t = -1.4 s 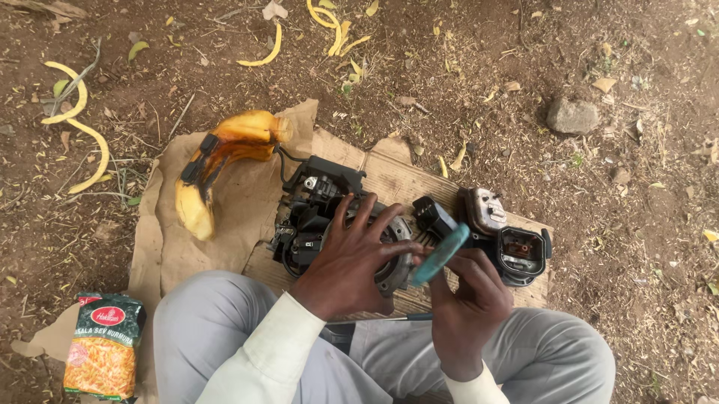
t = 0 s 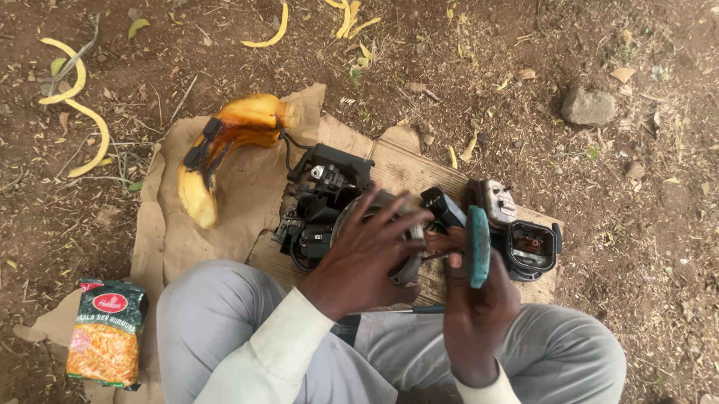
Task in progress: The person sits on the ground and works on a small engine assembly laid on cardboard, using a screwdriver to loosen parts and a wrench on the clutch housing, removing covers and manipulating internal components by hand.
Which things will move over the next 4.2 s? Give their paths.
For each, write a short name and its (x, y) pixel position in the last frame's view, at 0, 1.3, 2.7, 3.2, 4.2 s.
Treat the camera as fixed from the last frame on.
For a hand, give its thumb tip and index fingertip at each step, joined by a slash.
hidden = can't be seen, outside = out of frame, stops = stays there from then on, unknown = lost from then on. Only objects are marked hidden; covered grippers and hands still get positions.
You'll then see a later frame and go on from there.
left hand: (412, 302)/(424, 253) (444, 265)/(461, 257) (443, 266)/(455, 259) (444, 266)/(457, 259) (443, 268)/(452, 261)
right hand: (453, 255)/(458, 232) (491, 253)/(479, 253) (472, 309)/(497, 237) (504, 289)/(523, 255) (479, 265)/(503, 232)

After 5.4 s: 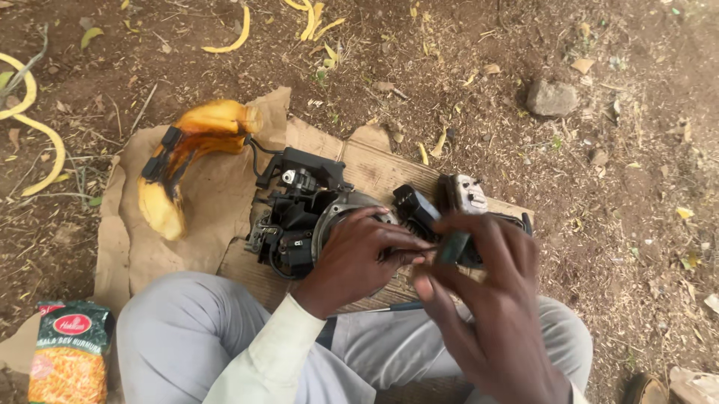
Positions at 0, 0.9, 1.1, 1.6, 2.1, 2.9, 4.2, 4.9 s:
right hand: (419, 283)/(421, 271) (438, 251)/(437, 237) (466, 297)/(468, 287) (460, 300)/(463, 282) (452, 252)/(457, 223) (432, 265)/(472, 235) (435, 250)/(448, 227) (447, 239)/(462, 226)

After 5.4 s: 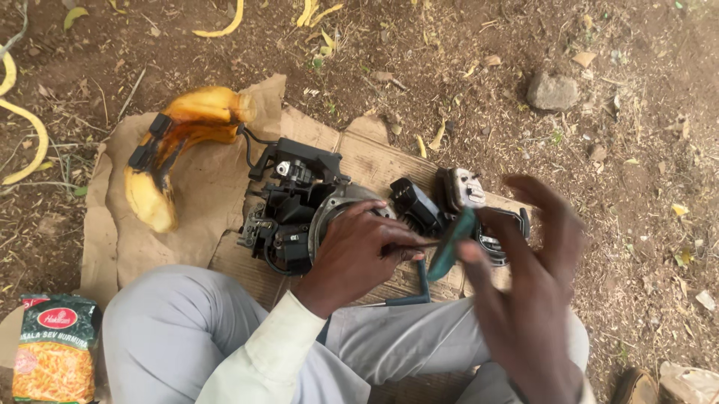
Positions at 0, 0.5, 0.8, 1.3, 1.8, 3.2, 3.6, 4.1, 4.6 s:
teal T-handle wrench: (451, 244) (450, 236) (455, 236) (446, 251) (461, 236) (444, 224) stops
left hand: (419, 251)/(423, 245) (414, 243)/(417, 241) (417, 247)/(421, 239) (407, 250)/(405, 237) (418, 252)/(434, 235) (416, 244)/(425, 236) (417, 247)/(412, 239) (420, 246)/(405, 242) (406, 242)/(414, 239)
right hand: (460, 245)/(476, 229) (417, 260)/(452, 211) (461, 264)/(433, 251) (392, 240)/(418, 230) (466, 253)/(436, 239) (422, 235)/(435, 222) (422, 238)/(437, 224) (422, 239)/(434, 227) (435, 249)/(448, 217)

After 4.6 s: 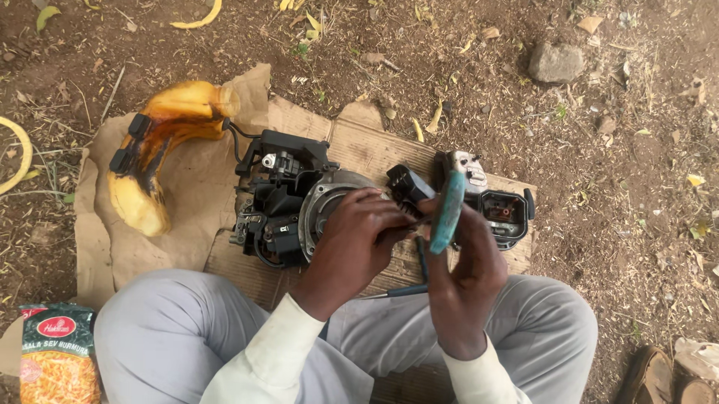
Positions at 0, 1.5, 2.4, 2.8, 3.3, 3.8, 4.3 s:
teal T-handle wrench: (446, 213) (412, 166) (505, 201) (485, 197) (408, 162) (380, 153) (335, 145)
small engine assembly with clutch housing: (303, 205) (306, 208) (310, 211) stops
left hand: (406, 231)/(414, 227) (382, 217)/(407, 205) (404, 244)/(323, 184) (387, 274)/(340, 201) (390, 282)/(334, 222) (393, 280)/(336, 220) (393, 270)/(342, 206)
right hand: (434, 237)/(447, 204) (513, 212)/(512, 212) (485, 190)/(500, 174) (467, 185)/(477, 154) (391, 159)/(397, 126) (366, 155)/(358, 130) (345, 156)/(341, 138)

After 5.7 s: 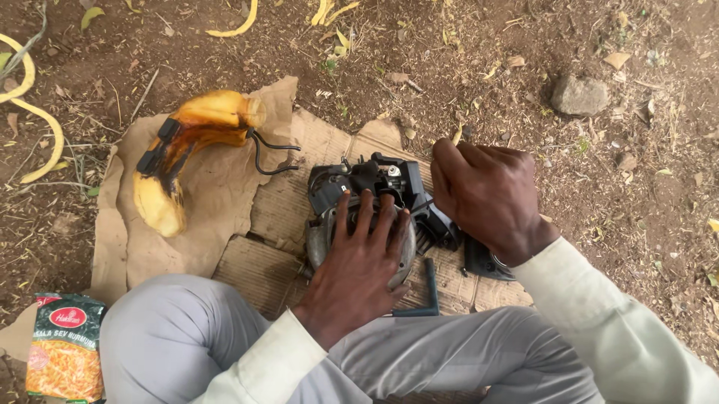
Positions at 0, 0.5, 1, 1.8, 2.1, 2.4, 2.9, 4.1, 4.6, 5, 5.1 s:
teal T-handle wrench: (427, 203) (433, 203) (441, 203) (460, 205) (459, 211) (456, 198) (461, 200) (460, 213) (471, 202) stops
left hand: (410, 290)/(398, 209) (395, 311)/(400, 225) (375, 306)/(401, 218) (429, 239)/(426, 229) (431, 236)/(439, 225) (431, 233)/(437, 229) (436, 234)/(441, 224) stops
right hand: (436, 158)/(452, 172) (410, 200)/(427, 211) (453, 198)/(456, 211) (478, 221)/(472, 188) (476, 219)/(443, 222) (475, 224)/(457, 191) (480, 201)/(489, 184) (447, 233)/(447, 195) (484, 199)/(499, 186) (447, 202)/(465, 175) (447, 211)/(456, 185)

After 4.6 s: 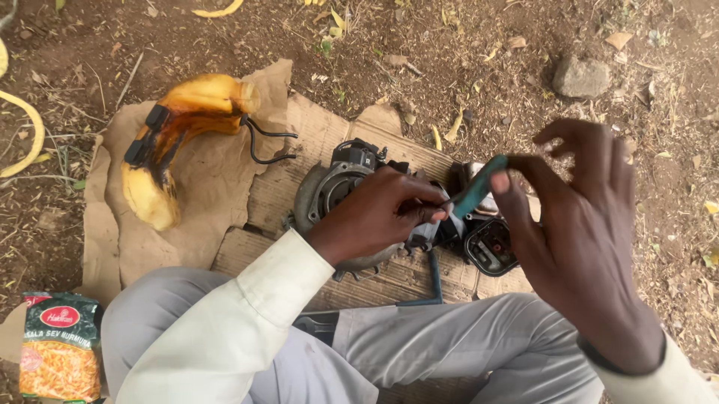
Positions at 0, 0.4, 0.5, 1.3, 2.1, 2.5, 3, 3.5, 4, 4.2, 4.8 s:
teal T-handle wrench: (476, 189) (480, 188) (476, 185) (487, 179) (467, 194) (489, 191) (491, 188) (489, 183) (475, 176) (477, 179) (487, 171)
left hand: (440, 218)/(448, 209) (436, 218)/(449, 209) (438, 216)/(449, 209) (443, 217)/(445, 210) (450, 222)/(458, 213) (444, 219)/(448, 211) (450, 219)/(453, 209) (433, 219)/(448, 202) (443, 211)/(448, 203) (445, 219)/(445, 213) (457, 205)/(453, 202)
right hand: (491, 186)/(506, 172) (453, 189)/(471, 161) (454, 199)/(462, 172) (454, 218)/(479, 207) (454, 212)/(461, 192) (487, 174)/(499, 168) (502, 172)/(525, 172) (491, 214)/(449, 214) (473, 197)/(489, 175) (512, 198)/(487, 168) (531, 209)/(536, 164)

